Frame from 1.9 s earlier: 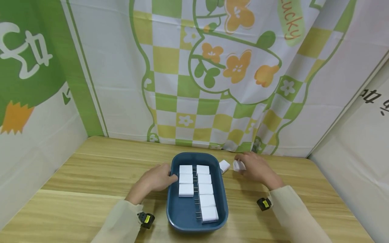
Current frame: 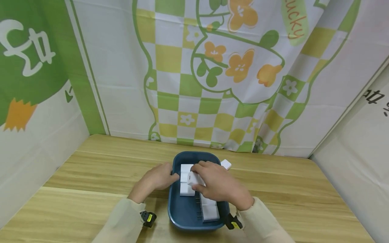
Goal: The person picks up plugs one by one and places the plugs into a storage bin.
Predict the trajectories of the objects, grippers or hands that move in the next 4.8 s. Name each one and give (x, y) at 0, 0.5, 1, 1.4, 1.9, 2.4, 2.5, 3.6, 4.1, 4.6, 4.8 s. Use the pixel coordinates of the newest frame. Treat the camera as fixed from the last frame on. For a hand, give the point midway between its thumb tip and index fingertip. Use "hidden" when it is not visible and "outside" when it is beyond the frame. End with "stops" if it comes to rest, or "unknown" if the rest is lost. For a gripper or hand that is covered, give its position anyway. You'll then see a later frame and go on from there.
white plug: (195, 179) (191, 186) (188, 191) (191, 200) (189, 200) stops
right hand: (186, 178) (182, 185) (182, 189) (185, 199) (182, 199) (181, 201) (181, 201) (180, 199) (183, 194) (193, 181) (200, 174)

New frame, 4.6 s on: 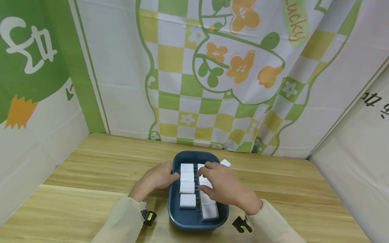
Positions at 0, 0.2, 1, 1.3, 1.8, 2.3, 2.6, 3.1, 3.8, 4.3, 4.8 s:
white plug: (226, 163) (226, 163) (226, 163) (226, 163) (224, 163) (223, 163) (223, 165) (224, 166) (223, 161) (207, 175) (195, 191)
right hand: (193, 181) (200, 173) (219, 157) (220, 161) (216, 162) (220, 164) (219, 166) (219, 166) (216, 160) (198, 175) (186, 192)

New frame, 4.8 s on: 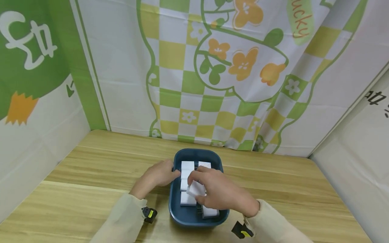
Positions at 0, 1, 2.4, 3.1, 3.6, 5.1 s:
white plug: (196, 190) (188, 213) (187, 213) (200, 208) stops
blue plastic storage bin: (199, 189) (199, 189) (199, 189) (199, 189) (199, 189) (213, 182)
left hand: (170, 174) (170, 174) (170, 174) (171, 173) (170, 176) (183, 172)
right hand: (187, 190) (182, 213) (180, 212) (204, 179) (216, 180) (226, 178)

